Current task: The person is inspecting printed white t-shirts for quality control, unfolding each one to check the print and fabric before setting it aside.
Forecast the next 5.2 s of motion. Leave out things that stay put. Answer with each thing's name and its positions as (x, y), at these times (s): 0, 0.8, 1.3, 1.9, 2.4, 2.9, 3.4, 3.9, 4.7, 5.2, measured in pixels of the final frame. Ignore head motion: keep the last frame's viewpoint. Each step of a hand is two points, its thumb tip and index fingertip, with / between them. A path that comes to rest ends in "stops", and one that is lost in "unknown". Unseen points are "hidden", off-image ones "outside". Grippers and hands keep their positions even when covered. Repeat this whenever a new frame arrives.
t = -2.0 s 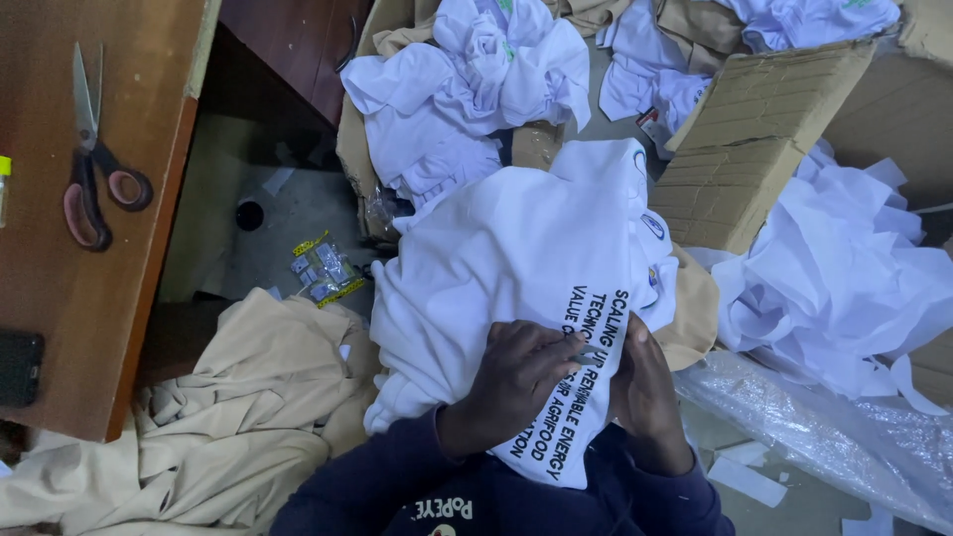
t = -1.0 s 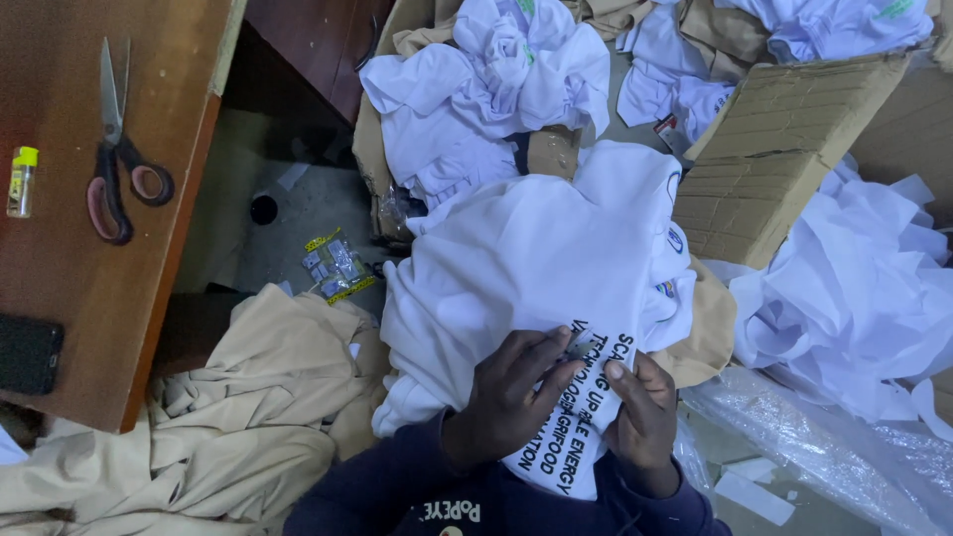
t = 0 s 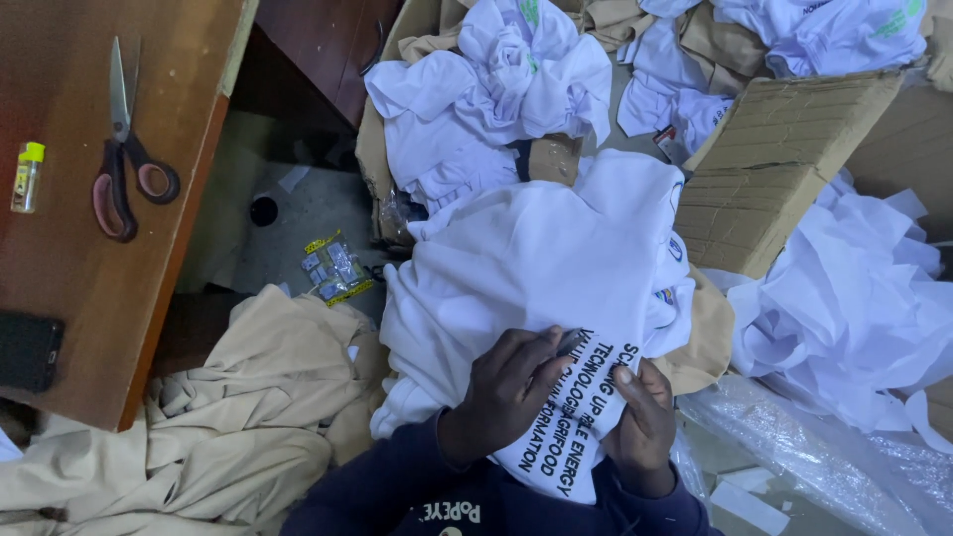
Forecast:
small thread snips: (563, 345) (553, 335) (561, 334) (556, 335) (555, 339) (559, 357) (560, 361) (559, 356) (569, 365) (586, 358)
left hand: (562, 363)/(560, 334) (548, 353)/(557, 318) (551, 352)/(560, 319) (549, 348)/(554, 321) (550, 352)/(553, 317) (548, 370)/(556, 339) (547, 367)/(562, 346) (537, 368)/(557, 340) (557, 382)/(569, 347) (578, 375)/(587, 337)
right hand: (624, 377)/(602, 354) (629, 370)/(608, 348) (629, 371)/(607, 343) (626, 376)/(603, 347) (596, 375)/(589, 347) (628, 363)/(604, 353) (620, 378)/(612, 353) (627, 372)/(610, 348) (630, 359)/(618, 368) (629, 369)/(626, 373)

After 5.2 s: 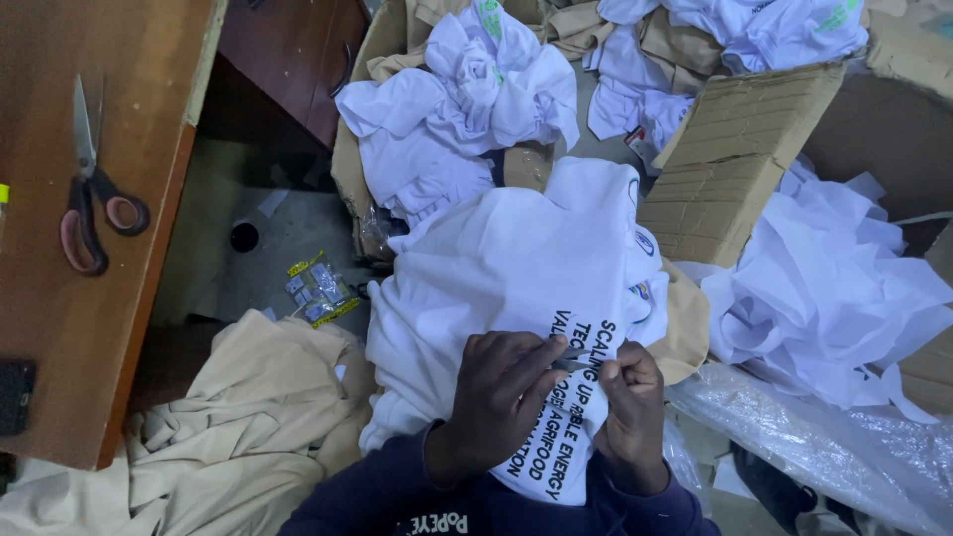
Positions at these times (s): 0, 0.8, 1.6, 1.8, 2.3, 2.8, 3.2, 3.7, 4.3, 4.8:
left hand: (558, 377)/(564, 339) (555, 383)/(564, 344) (553, 369)/(566, 346) (553, 368)/(565, 347) (554, 370)/(561, 342) (553, 373)/(561, 337) (561, 375)/(567, 341) (562, 375)/(567, 362) (555, 371)/(557, 341) (552, 349)/(562, 352)
right hand: (610, 368)/(608, 373) (614, 364)/(608, 376) (603, 367)/(604, 376) (604, 365)/(603, 374) (602, 369)/(604, 380) (604, 366)/(606, 378) (607, 369)/(606, 381) (602, 377)/(603, 389) (595, 381)/(600, 398) (617, 329)/(600, 346)

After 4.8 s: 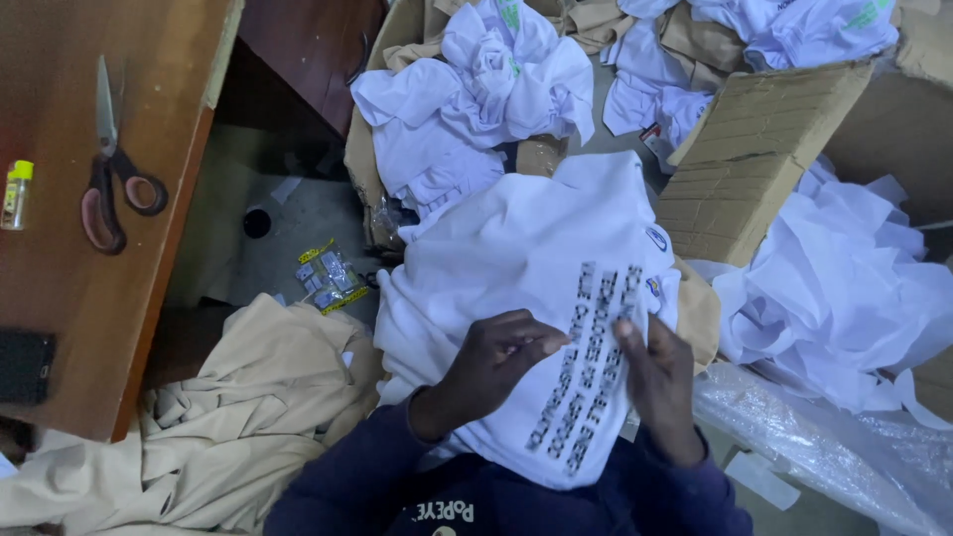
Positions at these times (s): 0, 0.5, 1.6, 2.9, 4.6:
small thread snips: (566, 341) (594, 441) (559, 344) (572, 357) hidden
left hand: (555, 340)/(565, 342) (555, 424)/(592, 438) (573, 373)/(572, 313) (557, 366)/(578, 337) outside/(422, 479)
right hand: (620, 321)/(603, 338) (640, 247)/(620, 255) (602, 334)/(601, 322) (611, 348)/(590, 326) (623, 341)/(602, 315)

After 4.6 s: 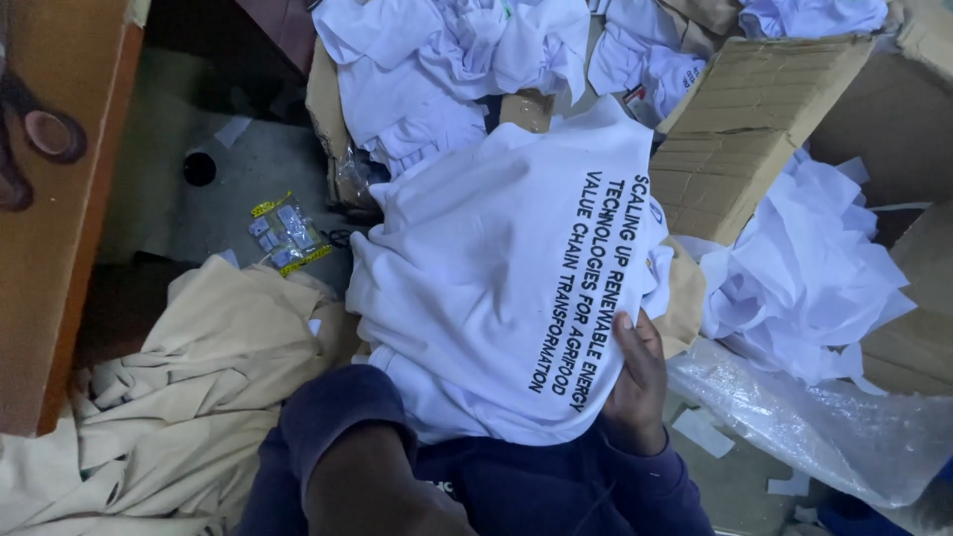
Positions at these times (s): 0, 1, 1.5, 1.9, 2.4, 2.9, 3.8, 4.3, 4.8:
white printed t-shirt: (514, 283) (507, 276) (509, 275) (508, 275) (508, 274) (516, 283) (507, 270) (506, 258) (504, 254)
small thread snips: hidden (534, 351) (532, 351) (533, 353) (528, 350) (530, 152) (545, 269) (549, 259) (548, 261)
left hand: outside/(443, 498) (523, 368)/(536, 323) (522, 366)/(539, 322) (525, 367)/(539, 328) (519, 367)/(541, 330) (522, 204)/(533, 174) (536, 286)/(548, 234) stops
right hand: (613, 323)/(593, 295) (570, 363)/(571, 334) (575, 360)/(577, 331) (571, 363)/(573, 335) (567, 367)/(569, 335) (535, 401)/(536, 373) (590, 291)/(578, 274) (587, 298)/(576, 276) (587, 299)/(577, 281)

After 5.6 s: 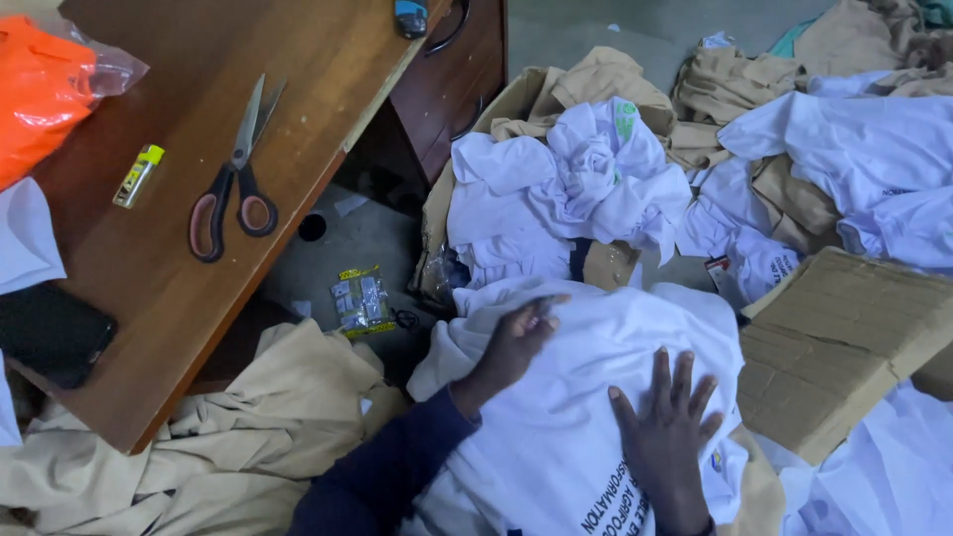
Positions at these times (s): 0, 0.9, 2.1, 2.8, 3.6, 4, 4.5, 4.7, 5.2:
white printed t-shirt: (573, 402) (570, 380) (618, 427) (621, 445) (628, 455) (610, 422) (592, 425) (576, 396) (591, 395)
small thread snips: (539, 313) (455, 215) hidden (603, 449) (678, 405) (624, 359) (587, 328) (586, 255) (550, 179)
left hand: (548, 323)/(560, 298) (494, 225)/(490, 231) (636, 394)/(660, 377) (623, 464)/(633, 451) (653, 437)/(685, 405) (648, 492)/(695, 484) (593, 339)/(612, 337) (581, 279)/(591, 273) (576, 185)/(586, 181)
right hand: (611, 398)/(664, 355) (618, 369)/(654, 343) (517, 509)/(530, 509) (690, 352)/(679, 317) (704, 385)/(693, 365) (687, 410)/(689, 382) (737, 390)/(777, 363) (591, 385)/(628, 341) (623, 358)/(631, 336)

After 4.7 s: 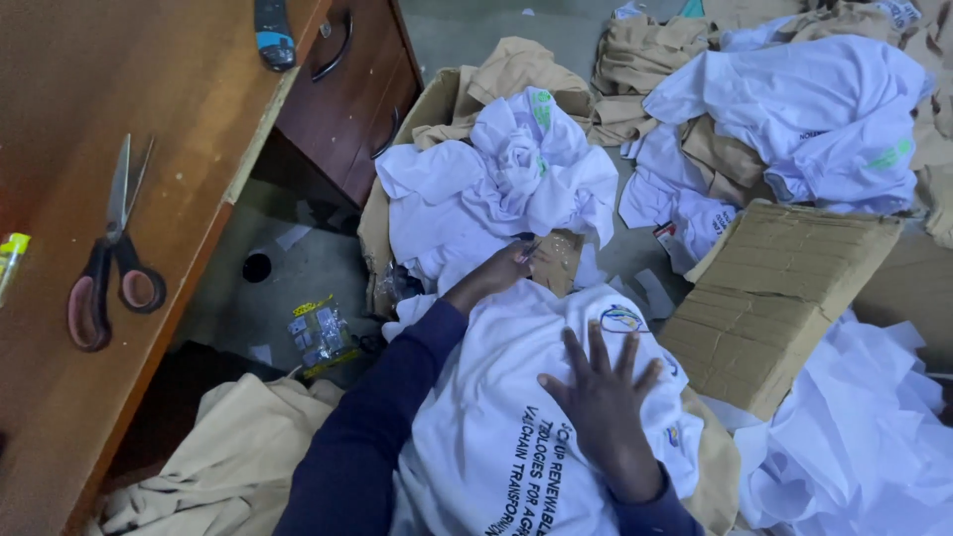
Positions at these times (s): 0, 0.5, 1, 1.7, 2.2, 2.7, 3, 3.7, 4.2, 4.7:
white printed t-shirt: (521, 402) (534, 399) outside outside outside outside hidden hidden hidden hidden
small thread snips: (529, 249) (474, 180) hidden hidden (426, 384) (489, 507) (490, 496) (490, 478) outside outside
white printed t-shirt: (542, 164) (534, 174) (558, 351) (570, 475) (555, 439) outside (615, 441) (584, 442) (587, 470) (597, 460)
left hand: (528, 273)/(537, 266) (500, 182)/(510, 176) outside (482, 509)/(512, 498) (446, 397)/(442, 357) (529, 485)/(552, 432) (553, 426)/(584, 388) (521, 481)/(539, 476) outside/(525, 519) outside
right hand: (545, 382)/(575, 331) (571, 350)/(578, 325) (613, 354)/(602, 336) (587, 529)/(586, 505) (608, 510)/(637, 471) outside outside/(636, 500) (645, 514)/(632, 439) (614, 529)/(606, 496) outside/(597, 495)

